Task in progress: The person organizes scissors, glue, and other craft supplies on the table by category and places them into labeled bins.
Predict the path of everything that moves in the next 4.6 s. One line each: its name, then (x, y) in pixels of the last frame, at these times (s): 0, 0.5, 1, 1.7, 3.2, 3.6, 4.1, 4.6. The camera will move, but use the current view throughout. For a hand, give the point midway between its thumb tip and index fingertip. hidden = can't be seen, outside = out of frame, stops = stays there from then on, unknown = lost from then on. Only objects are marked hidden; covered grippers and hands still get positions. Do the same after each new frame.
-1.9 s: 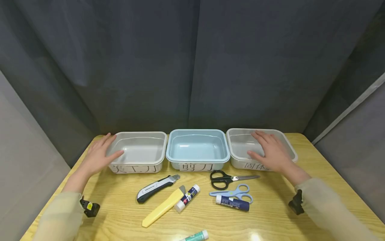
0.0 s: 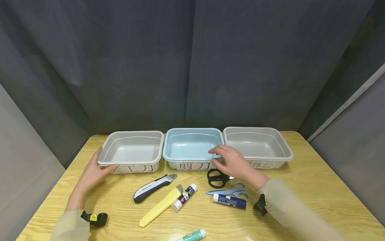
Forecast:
right hand: (215, 156) (204, 160) (198, 164) (182, 183) (179, 193) (178, 194) (176, 196) (176, 196)

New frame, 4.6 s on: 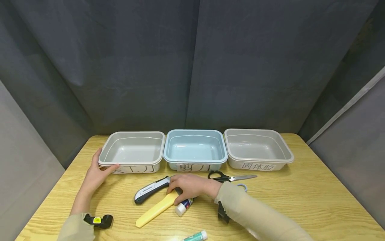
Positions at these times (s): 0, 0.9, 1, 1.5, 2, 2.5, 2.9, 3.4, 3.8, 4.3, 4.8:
yellow utility knife: (159, 208) (161, 200) (161, 200) (162, 198) (162, 197) (162, 186) (162, 180) (162, 173) (161, 168) (159, 162) (157, 158)
right hand: (177, 197) (177, 191) (178, 191) (179, 192) (180, 191) (180, 182) (180, 177) (179, 171) (178, 166) (175, 161) (172, 158)

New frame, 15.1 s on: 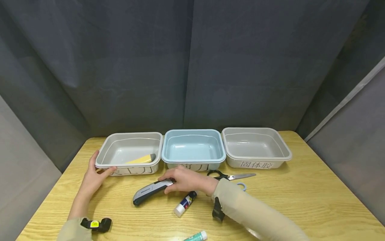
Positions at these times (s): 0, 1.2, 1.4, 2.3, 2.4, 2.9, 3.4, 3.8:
black and silver utility knife: (155, 189) (148, 171) (146, 167) (147, 157) (147, 156) (148, 154) stops
right hand: (168, 184) (162, 168) (160, 165) (160, 156) (160, 155) (160, 153) stops

